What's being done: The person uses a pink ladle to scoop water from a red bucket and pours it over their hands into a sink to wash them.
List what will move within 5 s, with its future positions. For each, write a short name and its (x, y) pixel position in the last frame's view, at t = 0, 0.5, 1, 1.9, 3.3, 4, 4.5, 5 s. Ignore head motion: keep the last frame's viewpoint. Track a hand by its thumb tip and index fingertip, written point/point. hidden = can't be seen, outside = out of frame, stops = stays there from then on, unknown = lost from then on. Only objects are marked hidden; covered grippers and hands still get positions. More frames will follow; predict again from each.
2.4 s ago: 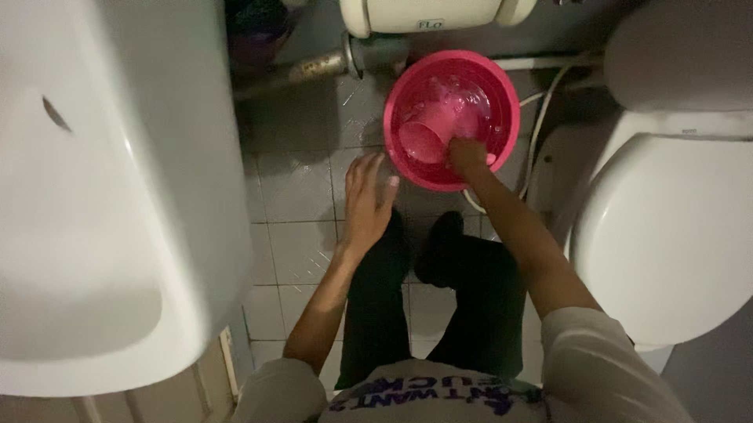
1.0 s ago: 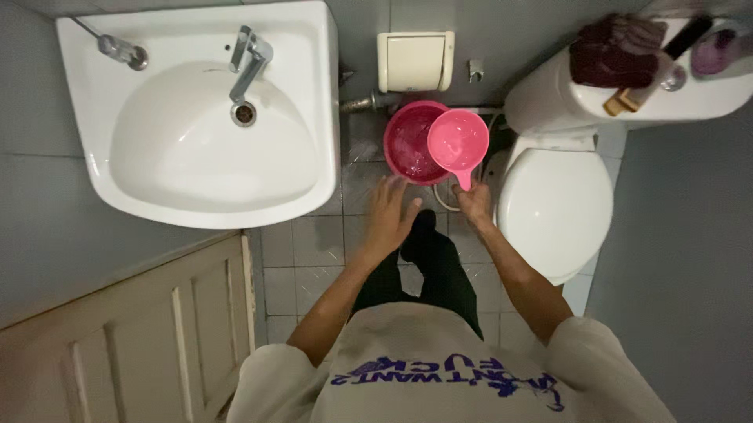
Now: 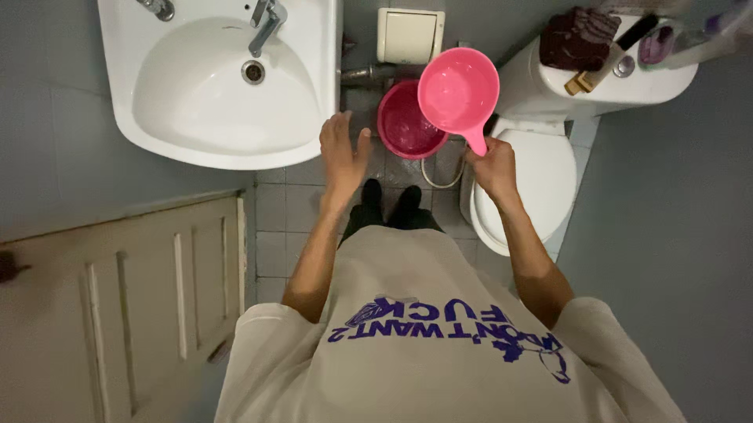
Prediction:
pink plastic ladle: (459, 94) (410, 63) (365, 42) (354, 29) (356, 31) (369, 18) (375, 10) (378, 7)
left hand: (367, 132)/(347, 112) (326, 115)/(309, 97) (284, 111)/(265, 90) (266, 105)/(249, 86) stops
right hand: (470, 151)/(468, 151) (423, 121)/(429, 123) (383, 93)/(390, 91) (375, 78)/(390, 87) (382, 76)/(395, 78) (399, 43)/(418, 43) (404, 23)/outside (408, 5)/outside

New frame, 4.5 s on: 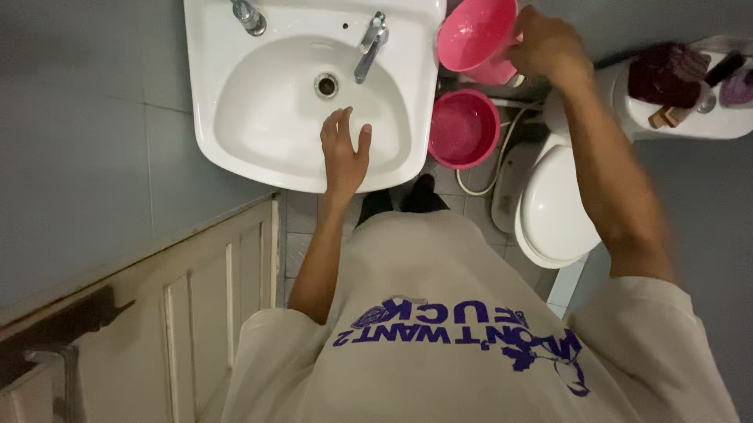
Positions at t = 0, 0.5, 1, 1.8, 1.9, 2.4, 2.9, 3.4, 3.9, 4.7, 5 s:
pink plastic ladle: (479, 38) (479, 34) (469, 33) (450, 30) (447, 30) (439, 29) (431, 29) (423, 28) (415, 37) (403, 45) (404, 44)
left hand: (368, 128)/(350, 109) (368, 127)/(350, 108) (368, 126)/(350, 108) (368, 125)/(351, 108) (368, 126)/(351, 107) (367, 126)/(350, 109) (366, 127)/(349, 109) (366, 127)/(349, 109) (366, 128)/(348, 110) (367, 126)/(350, 109) (364, 109)/(355, 91)
right hand: (509, 52)/(525, 28) (514, 35)/(513, 24) (499, 21)/(500, 15) (483, 17)/(482, 8) (476, 22)/(478, 9) unknown

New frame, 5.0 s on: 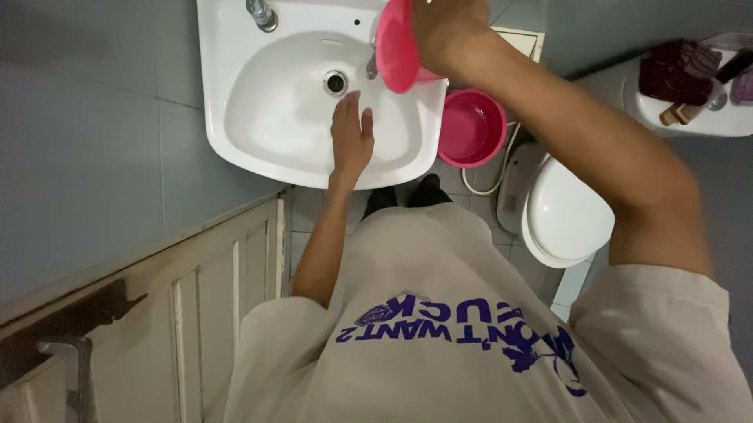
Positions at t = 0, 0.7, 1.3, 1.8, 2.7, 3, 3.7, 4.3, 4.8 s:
pink plastic ladle: (407, 45) (413, 40) (418, 33) (424, 30) (419, 8) (416, 11) outside outside outside
left hand: (367, 110)/(358, 92) (378, 60)/(376, 58) (379, 53)/(373, 61) (363, 60)/(375, 76) (382, 57)/(372, 60) (382, 61)/(378, 62) (397, 54)/(392, 22) (391, 49)/(389, 24) (401, 33)/(394, 17)
right hand: (438, 45)/(428, 9) (440, 63)/(430, 25) (449, 55)/(440, 25) (448, 45)/(442, 16) (438, 40)/(427, 17) (428, 50)/(422, 21) (446, 37)/(438, 12) (450, 34)/(443, 8) (449, 28)/(443, 6)

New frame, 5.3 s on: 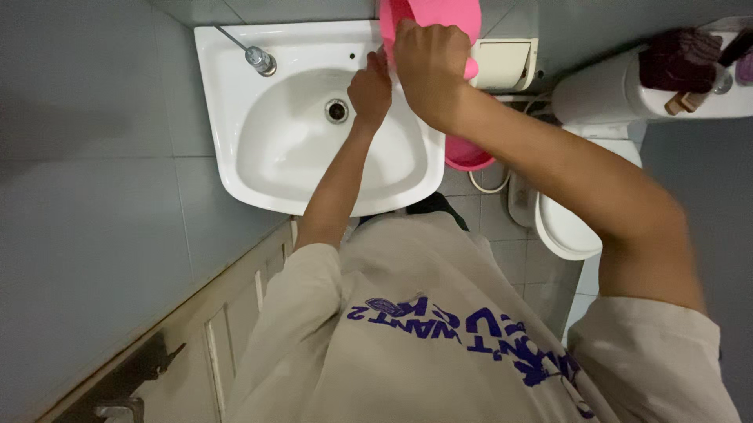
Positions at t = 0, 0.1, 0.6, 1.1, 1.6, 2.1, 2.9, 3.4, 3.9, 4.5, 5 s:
pink plastic ladle: (425, 24) (426, 25) (428, 23) (429, 26) (422, 38) (417, 44) (408, 53) (489, 94) (572, 145) (511, 174) (489, 171)
left hand: (384, 58)/(377, 62) (385, 61)/(377, 60) (394, 62)/(378, 43) (381, 72)/(374, 43) (386, 78)/(371, 84) (385, 82)/(373, 79) (390, 72)/(379, 71) (366, 103)/(378, 108) (391, 165)/(390, 156) (477, 202)/(478, 175) (476, 200)/(477, 178)
right hand: (422, 69)/(420, 40) (418, 63)/(418, 43) (425, 73)/(421, 50) (427, 71)/(424, 54) (409, 74)/(415, 74) (420, 91)/(424, 73) (443, 130)/(429, 103) (482, 161)/(505, 133) (545, 198)/(548, 197) (498, 216)/(503, 212) (480, 211)/(490, 198)

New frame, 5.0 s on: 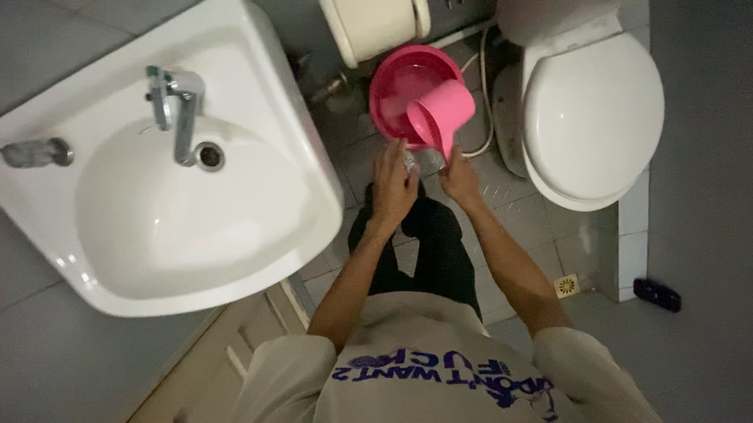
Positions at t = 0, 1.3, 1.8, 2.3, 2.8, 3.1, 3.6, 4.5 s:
pink plastic ladle: (441, 115) (419, 119) (419, 128) (420, 118) (430, 107) (447, 107) (477, 109) (474, 159)
left hand: (415, 168)/(403, 140) (385, 166)/(374, 147) (384, 163)/(374, 145) (387, 164)/(375, 143) (400, 171)/(385, 143) (411, 181)/(400, 147) (408, 183)/(386, 145) (365, 189)/(328, 168)
right hand: (444, 169)/(453, 150) (423, 144)/(430, 137) (421, 145)/(421, 141) (423, 149)/(422, 152) (426, 152)/(428, 158) (437, 166)/(439, 172) (481, 199)/(480, 201) (509, 246)/(513, 247)

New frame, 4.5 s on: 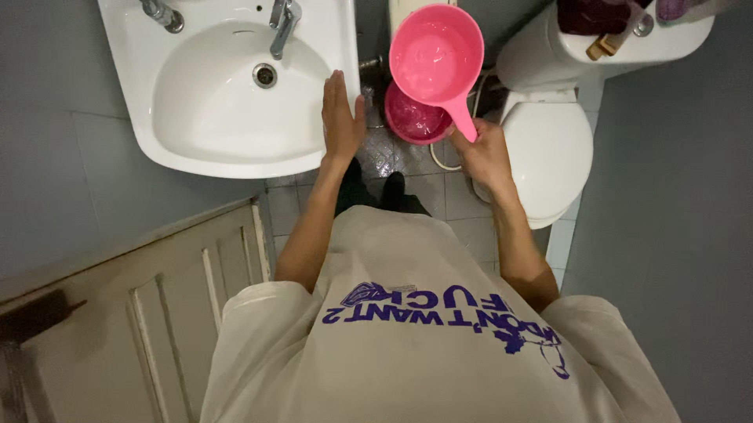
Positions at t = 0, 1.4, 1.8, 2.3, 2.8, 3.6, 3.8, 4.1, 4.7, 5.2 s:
pink plastic ladle: (437, 60) (365, 10) (366, 3) outside outside outside outside outside outside outside
left hand: (359, 98)/(338, 74) (336, 47)/(328, 21) (343, 43)/(334, 17) (351, 43)/(340, 16) (350, 24)/outside (367, 14)/outside (365, 28)/outside (367, 35)/(358, 4) (367, 19)/outside (369, 22)/outside
right hand: (448, 129)/(451, 138) (388, 69)/(402, 70) (388, 60)/(402, 63) (389, 49)/(404, 52) (390, 38)/(408, 43) (395, 36)/(413, 42) (395, 33)/(415, 35) (397, 33)/(415, 38) (396, 24)/(417, 30) (396, 20)/(415, 24)

